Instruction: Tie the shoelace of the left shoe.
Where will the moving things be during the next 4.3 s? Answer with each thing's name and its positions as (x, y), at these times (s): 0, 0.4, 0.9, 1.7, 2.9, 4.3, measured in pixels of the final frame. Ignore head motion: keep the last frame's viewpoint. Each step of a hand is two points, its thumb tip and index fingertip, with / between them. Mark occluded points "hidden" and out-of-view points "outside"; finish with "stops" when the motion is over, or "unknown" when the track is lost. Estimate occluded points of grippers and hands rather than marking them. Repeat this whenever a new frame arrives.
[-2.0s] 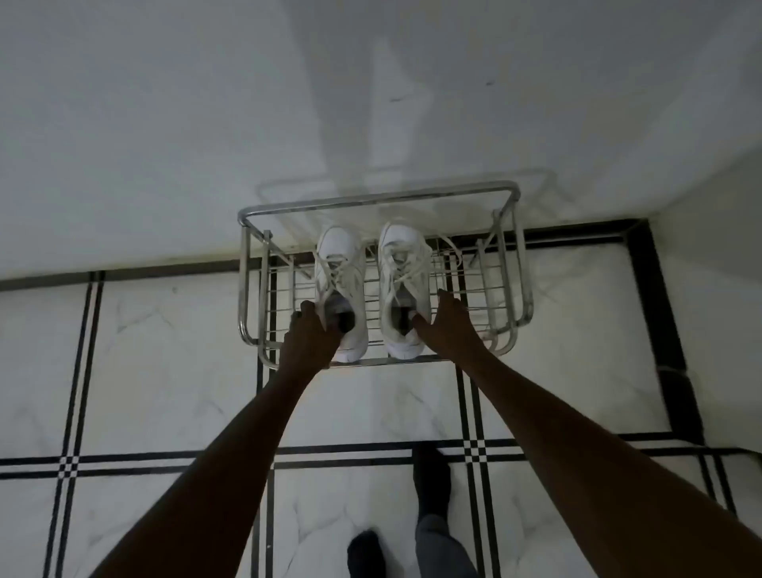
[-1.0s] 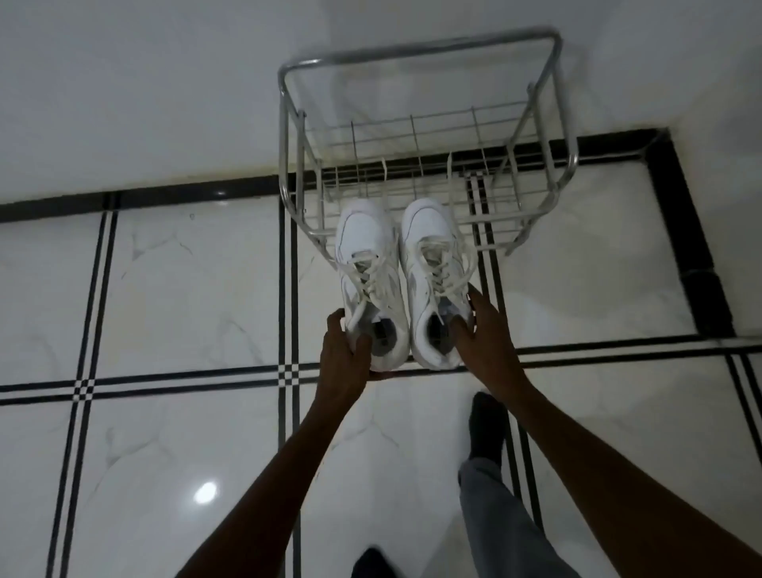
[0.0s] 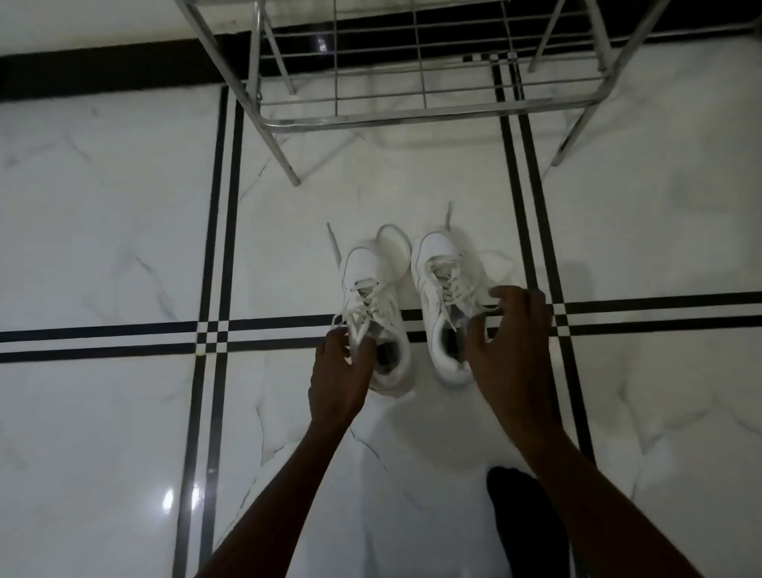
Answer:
white sneaker: (374, 316) (377, 324) (372, 330) (363, 339) stops
left hand: (371, 332)/(354, 333) (340, 290)/(350, 300) (329, 290)/(339, 287) (332, 296)/(337, 293) (304, 284)/(314, 290) (344, 314)/(350, 318)
right hand: (470, 317)/(489, 297) (377, 283)/(387, 291) (375, 276)/(373, 278) (351, 299)/(343, 298) (355, 303)/(365, 295) (349, 309)/(355, 296)

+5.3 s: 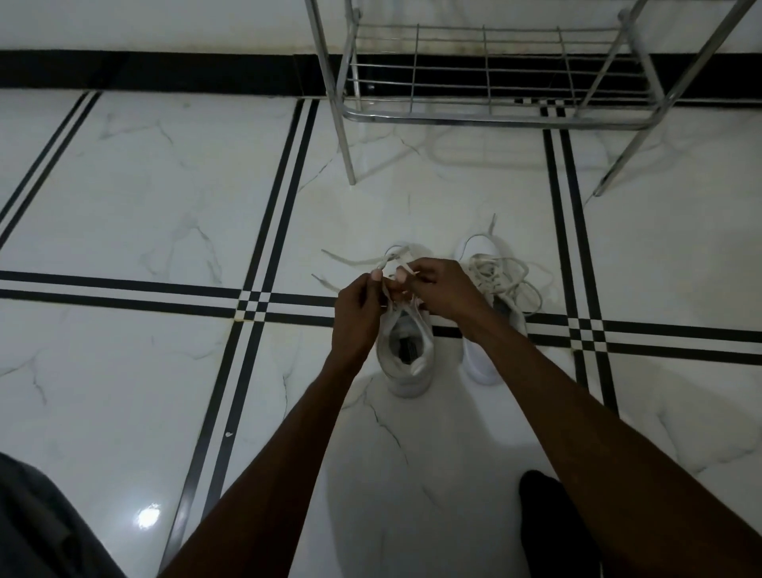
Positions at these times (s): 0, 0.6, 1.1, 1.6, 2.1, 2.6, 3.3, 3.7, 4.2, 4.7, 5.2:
left hand: (379, 267)/(393, 293) (359, 271)/(373, 273) (363, 302)/(358, 287) (370, 305)/(378, 306) (357, 318)/(361, 320) (369, 273)/(377, 288) (385, 266)/(396, 255) (391, 277)/(401, 256) (388, 282)/(371, 260) (389, 290)/(398, 264) (361, 310)/(358, 305)
right hand: (397, 272)/(396, 275) (416, 257)/(411, 264) (443, 291)/(448, 247) (428, 297)/(427, 307) (439, 314)/(437, 325) (432, 252)/(427, 274) (414, 269)/(413, 250) (405, 272)/(400, 269) (405, 283)/(402, 276) (401, 274)/(407, 268) (457, 292)/(467, 290)

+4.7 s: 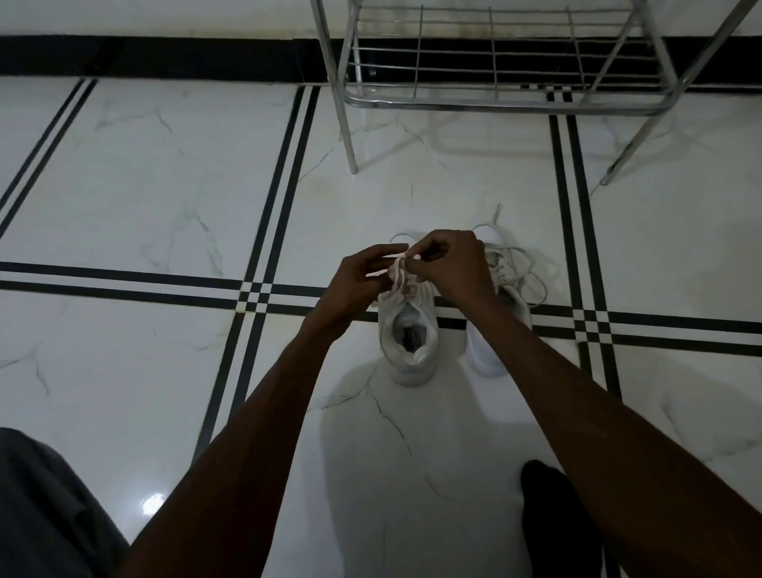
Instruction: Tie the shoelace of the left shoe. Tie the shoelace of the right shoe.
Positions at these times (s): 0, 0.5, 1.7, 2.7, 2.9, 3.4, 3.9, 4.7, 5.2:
white sneaker: (408, 310) (409, 307) (408, 309) (407, 307) (407, 307) (383, 291) stops
left hand: (392, 281)/(401, 255) (364, 301)/(361, 296) (383, 294)/(382, 294) (365, 303)/(371, 300) (375, 298)/(380, 297) (361, 258)/(373, 269) (467, 254)/(461, 265) (455, 244)/(443, 234) (482, 277)/(477, 284)
right hand: (405, 265)/(411, 258) (462, 283)/(472, 281) (435, 285)/(425, 277) (455, 293)/(446, 297) (446, 296)/(443, 303) (405, 295)/(399, 303) (500, 263)/(502, 265) (518, 273)/(512, 264) (516, 277)/(520, 275)

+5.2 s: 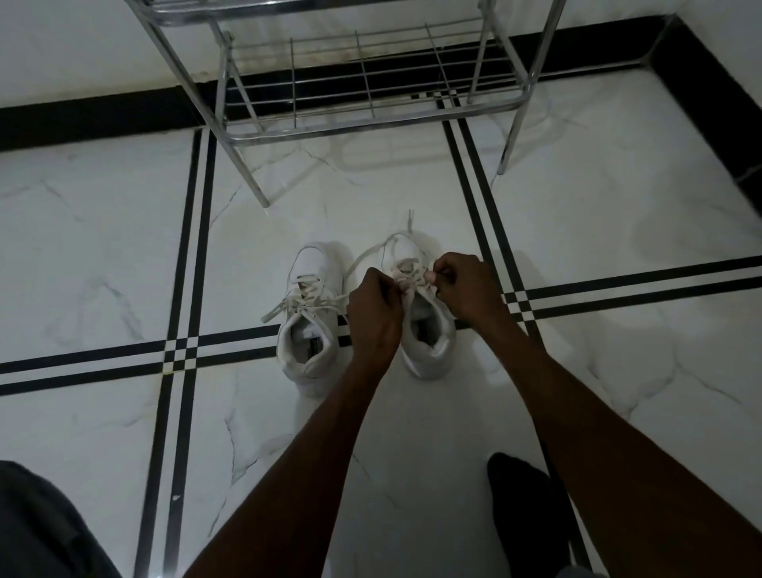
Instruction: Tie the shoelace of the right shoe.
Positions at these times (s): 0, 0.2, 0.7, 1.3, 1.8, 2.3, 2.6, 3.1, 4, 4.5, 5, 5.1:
left hand: (396, 285)/(393, 293) (386, 284)/(386, 290) (393, 279)/(390, 292) (372, 288)/(374, 296) (381, 229)/(392, 243) (398, 230)/(414, 260) (391, 236)/(411, 269) (373, 242)/(377, 258) (371, 257)/(400, 280) (368, 280)/(367, 294) (398, 272)/(394, 291) (398, 271)/(390, 292)
right hand: (429, 278)/(433, 275) (434, 279)/(437, 276) (422, 278)/(425, 279) (431, 284)/(436, 293) (411, 260)/(405, 247) (392, 269)/(391, 287) (414, 286)/(418, 278) (421, 269)/(426, 260) (432, 275)/(427, 287) (460, 284)/(456, 294) (430, 288)/(425, 285) (434, 284)/(430, 286)

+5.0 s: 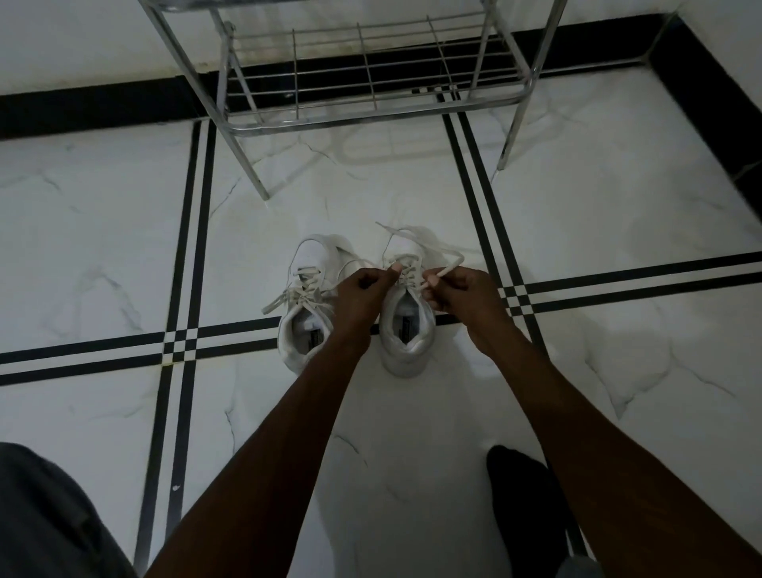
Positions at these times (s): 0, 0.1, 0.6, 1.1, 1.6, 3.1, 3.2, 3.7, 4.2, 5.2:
left hand: (400, 265)/(395, 283) (399, 264)/(391, 285) (373, 278)/(370, 292) (379, 278)/(370, 291) (372, 293)/(380, 293) (400, 270)/(407, 222) (401, 270)/(395, 207) (397, 271)/(382, 254) (398, 272)/(404, 248) (353, 301)/(358, 294)
right hand: (431, 281)/(426, 278) (435, 277)/(430, 279) (452, 278)/(437, 287) (447, 281)/(455, 276) (439, 282)/(439, 291) (401, 261)/(402, 261) (400, 253)/(406, 256) (409, 270)/(410, 265) (411, 264)/(413, 257) (463, 286)/(469, 294)

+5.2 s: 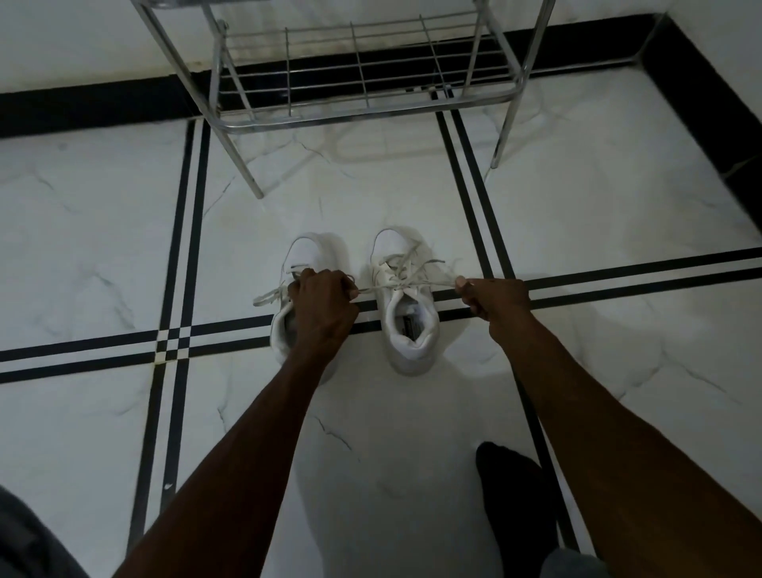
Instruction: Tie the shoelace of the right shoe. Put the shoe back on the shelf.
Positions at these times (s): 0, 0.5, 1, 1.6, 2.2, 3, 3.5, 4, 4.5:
white sneaker: (298, 300) (298, 300) (298, 300) (298, 300) (298, 300) (298, 300) (298, 300) (314, 295) (291, 166)
white sneaker: (404, 300) (407, 301) (405, 300) (405, 300) (402, 301) (404, 301) (383, 296) (371, 289) (389, 170)
left hand: (346, 298)/(351, 291) (377, 295)/(398, 273) (378, 286)/(378, 275) (358, 311)/(367, 301) (366, 309)/(374, 299) (370, 290)/(373, 299) (296, 289)/(282, 306) (301, 311)/(301, 301) (274, 223)/(266, 203)
right hand: (456, 282)/(461, 290) (413, 293)/(403, 270) (424, 300)/(432, 245) (422, 298)/(421, 293) (422, 289)/(419, 284) (427, 285)/(426, 289) (390, 313)/(396, 271) (381, 303)/(390, 270) (415, 203)/(423, 147)

